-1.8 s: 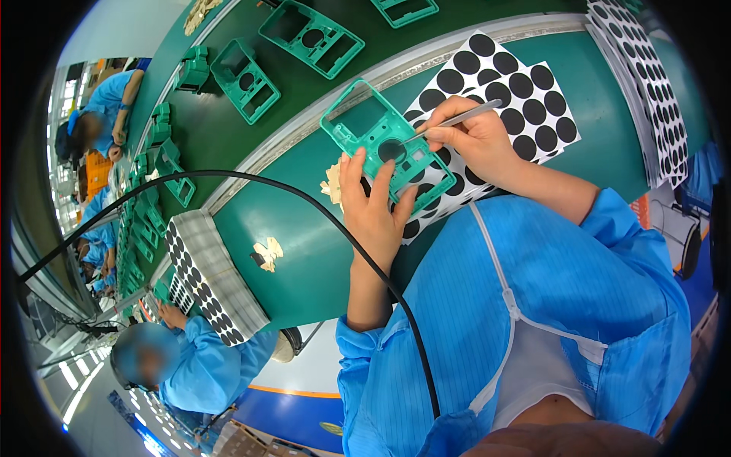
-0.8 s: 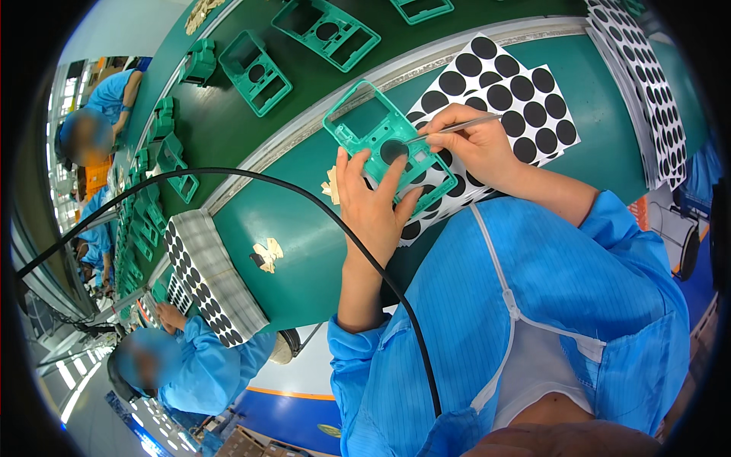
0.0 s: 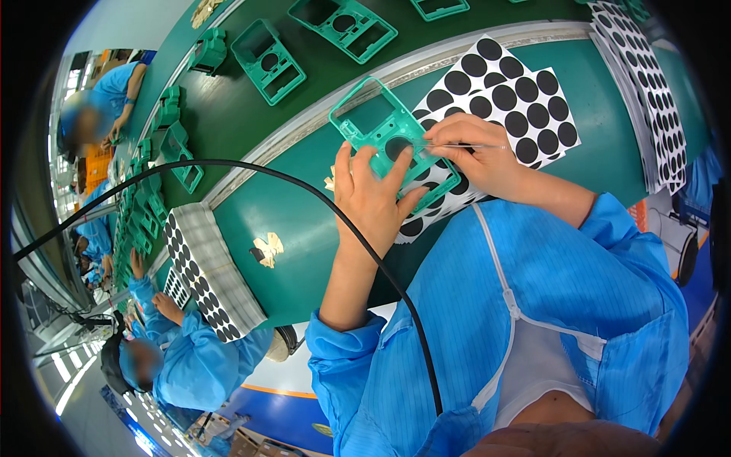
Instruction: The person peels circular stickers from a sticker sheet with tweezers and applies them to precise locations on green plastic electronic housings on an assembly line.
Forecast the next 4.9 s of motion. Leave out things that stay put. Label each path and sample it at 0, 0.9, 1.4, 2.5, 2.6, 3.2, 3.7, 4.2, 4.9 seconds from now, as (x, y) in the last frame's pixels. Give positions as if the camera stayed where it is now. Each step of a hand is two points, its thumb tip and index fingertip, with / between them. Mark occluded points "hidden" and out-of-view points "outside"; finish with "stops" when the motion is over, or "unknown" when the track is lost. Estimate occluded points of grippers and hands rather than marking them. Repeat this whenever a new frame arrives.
metal tweezers: (461, 145) (464, 160) (456, 172) (475, 151) (470, 140) (477, 144) (479, 153) (477, 138) (494, 111)
green plastic housing: (394, 144) (391, 147) (390, 146) (240, 98) (236, 96) (251, 77) stops
green plastic housing: (180, 158) (180, 158) (180, 158) (180, 158) (180, 158) (180, 158) (180, 158) (180, 158) (188, 133)
black round sticker: (399, 149) (398, 150) (398, 149) (243, 99) (238, 96) (252, 77) stops
black round sticker: hidden hidden hidden hidden hidden (433, 192) (433, 192) (433, 193) (447, 145)
left hand: (415, 191)/(409, 155) (418, 189)/(410, 154) (416, 186)/(404, 150) (258, 117)/(236, 110) (252, 117)/(228, 106) (436, 227)/(432, 189) (437, 226)/(435, 188) (439, 220)/(405, 177) (231, 135)/(198, 156)
right hand: (438, 148)/(435, 141) (441, 156)/(436, 151) (444, 159)/(434, 158) (451, 151)/(447, 139) (446, 143)/(440, 131) (454, 162)/(452, 157) (459, 168)/(461, 164) (473, 141)/(475, 139) (483, 116)/(486, 112)

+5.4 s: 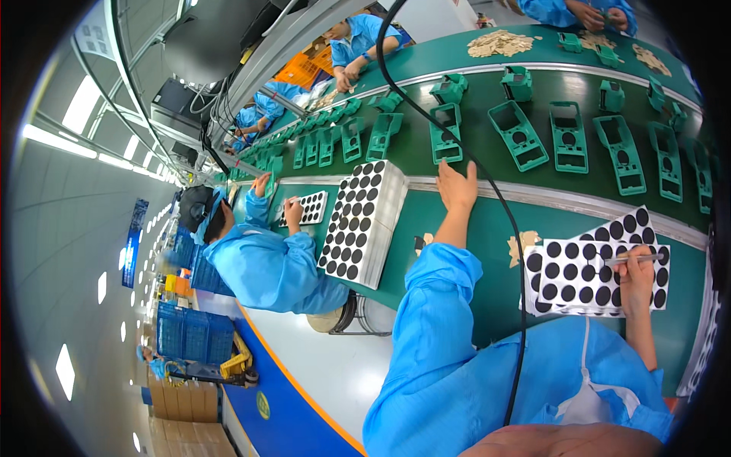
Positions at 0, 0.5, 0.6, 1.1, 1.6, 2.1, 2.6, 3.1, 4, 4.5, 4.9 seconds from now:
metal tweezers: (632, 259) (631, 246) (632, 244) (631, 238) (636, 231) (638, 230) (636, 233) (635, 232) (636, 232) (632, 235) (634, 240)
black round sticker: (596, 265) (597, 245) (597, 245) hidden hidden hidden hidden hidden hidden hidden hidden
left hand: (465, 163)/(439, 161) (485, 225)/(488, 208) (499, 250)/(499, 223) (518, 250)/(506, 209) (504, 207)/(488, 190) (492, 202)/(492, 199) (488, 201)/(491, 206) (492, 201)/(489, 198) (500, 203)/(492, 198) (518, 221)/(511, 198) (498, 212)/(499, 199)
right hand: (627, 252)/(630, 253) (627, 242)/(626, 243) (628, 240)/(628, 241) (630, 235)/(630, 238) (633, 227)/(630, 231) (634, 226)/(630, 227) (631, 227)/(630, 229) (631, 227)/(630, 230) (633, 226)/(633, 231) (633, 231)/(633, 235) (635, 238)/(636, 239)

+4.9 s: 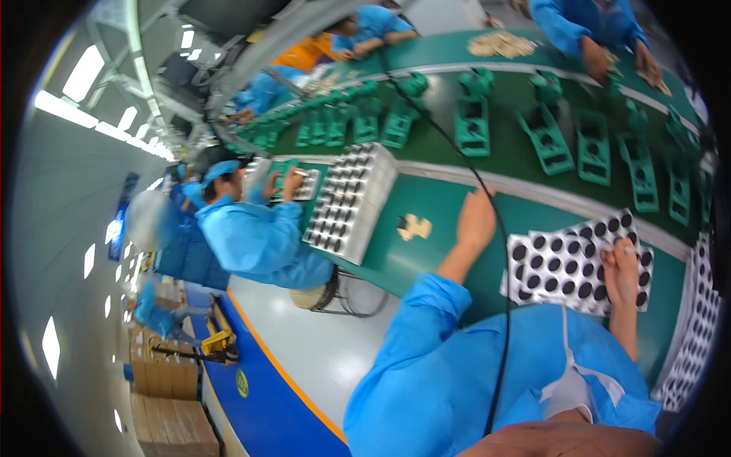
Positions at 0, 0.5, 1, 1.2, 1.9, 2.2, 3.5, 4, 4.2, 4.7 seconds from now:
metal tweezers: (617, 246) (621, 249) (601, 242) (610, 244) (606, 244) (619, 252) (620, 250) (627, 254) (619, 249) (613, 252)
green plastic housing: (400, 120) (400, 120) (400, 120) (400, 120) (400, 120) (400, 120) (400, 120) (400, 120) (410, 123) (427, 122)
black round sticker: hidden (588, 249) (565, 245) (568, 247) (581, 254) (587, 257) (589, 253) hidden hidden hidden
left hand: (485, 203)/(488, 191) (457, 198)/(463, 189) (478, 210)/(475, 195) (483, 205)/(479, 189) (480, 207)/(478, 195) (533, 233)/(537, 213) (587, 364)/(592, 348) (478, 167)/(475, 150) (418, 154)/(404, 143) (438, 152)/(415, 131)
right hand: (618, 244)/(619, 245) (618, 244)/(618, 247) (599, 243)/(599, 239) (601, 241)/(600, 241) (605, 246)/(606, 239) (622, 249)/(621, 251) (623, 250)/(621, 250) (631, 252)/(626, 256) (625, 247)/(621, 251) (615, 246)/(616, 248)

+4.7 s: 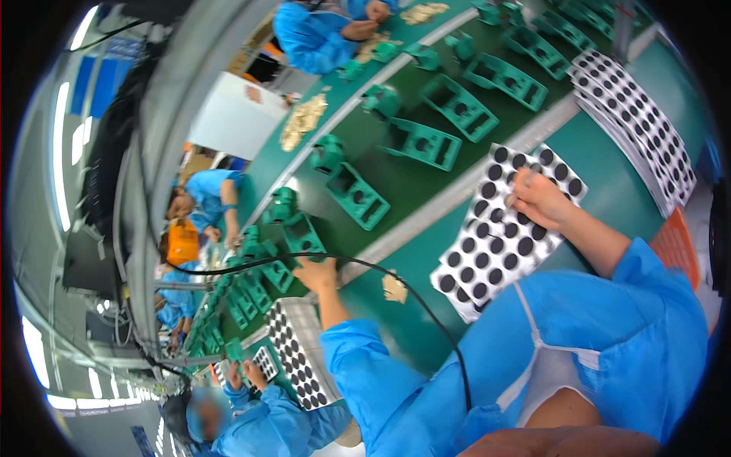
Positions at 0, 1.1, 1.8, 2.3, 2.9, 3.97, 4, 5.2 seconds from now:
metal tweezers: (520, 192) (509, 199) (505, 211) (505, 212) (504, 213) (503, 216) stops
green plastic housing: (304, 238) (464, 229) stops
left hand: (331, 253)/(302, 252) (476, 264)/(445, 248) (470, 263)/(445, 246) (470, 264)/(446, 247) (471, 265)/(465, 252) (470, 265)/(470, 250) stops
right hand: (517, 186)/(519, 186) (497, 207)/(496, 206) (491, 219)/(489, 221) (490, 221)/(488, 222) (490, 222)/(487, 223) stops

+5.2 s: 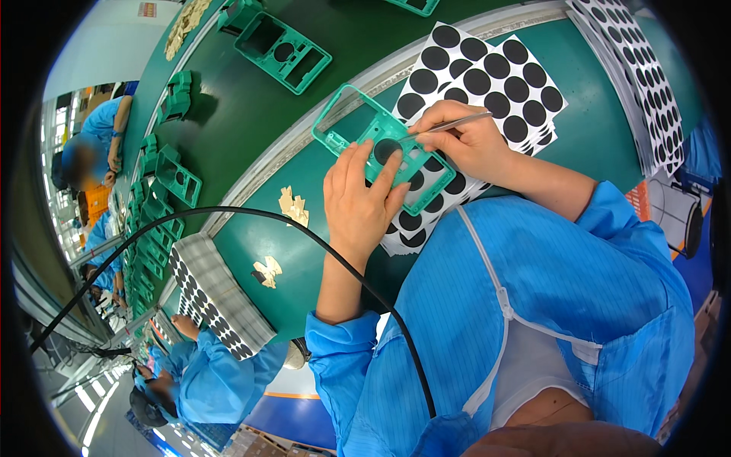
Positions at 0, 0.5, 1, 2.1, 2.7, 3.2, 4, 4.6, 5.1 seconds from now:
metal tweezers: (448, 126) (448, 131) (452, 149) (475, 101) (477, 77) (511, 90) (507, 99) (495, 83) (429, 71)
green plastic housing: (384, 149) (384, 149) (381, 149) (274, 114) (250, 61) stops
black round sticker: (387, 151) (387, 151) (386, 151) (274, 113) (248, 60) stops
black round sticker: hidden hidden hidden hidden hidden (458, 133) hidden hidden (363, 122)
left hand: (400, 185)/(399, 158) (400, 185)/(399, 155) (401, 186)/(399, 151) (268, 131)/(254, 117) (445, 204)/(421, 157) (459, 187)/(448, 148) (475, 175)/(456, 133) (452, 170)/(411, 135) (452, 169)/(422, 150)
right hand: (424, 136)/(420, 134) (424, 141)/(421, 136) (427, 150)/(425, 147) (455, 103)/(450, 97) (464, 75)/(458, 74) (492, 97)/(492, 93) (486, 114)/(487, 112) (479, 92)/(480, 94) (410, 81)/(410, 82)

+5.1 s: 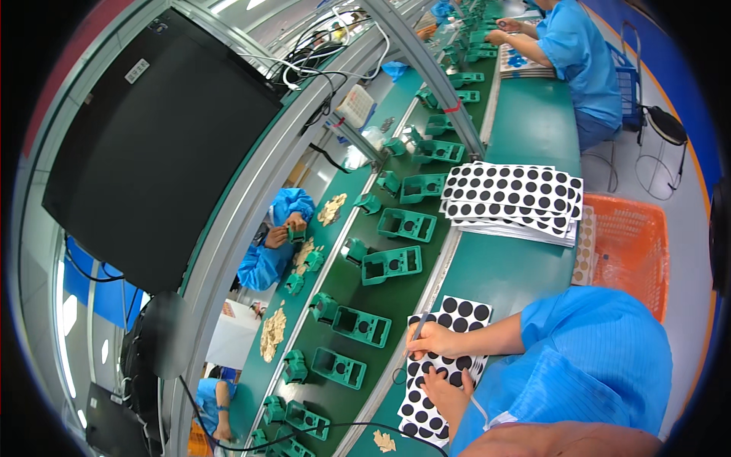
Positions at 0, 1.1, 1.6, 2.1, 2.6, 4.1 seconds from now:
metal tweezers: (415, 336) (431, 322) (423, 327) (426, 332) (421, 333) (434, 347)
green plastic housing: (307, 420) (309, 410) (319, 380) (330, 368) stops
green plastic housing: hidden (299, 438) (299, 438) (299, 439) (301, 418) (413, 382)
black round sticker: (400, 376) (423, 356) (416, 361) (419, 366) (409, 371) (419, 382)
left hand: (465, 372)/(441, 373) (324, 422)/(317, 427) (341, 398)/(339, 399) (322, 437)/(310, 451) (321, 436)/(311, 441) (440, 392)/(409, 390)
right hand: (408, 346)/(410, 346) (426, 325)/(427, 324) (420, 331)/(421, 330) (423, 336)/(424, 335) (414, 340)/(416, 338) (428, 357)/(428, 356)

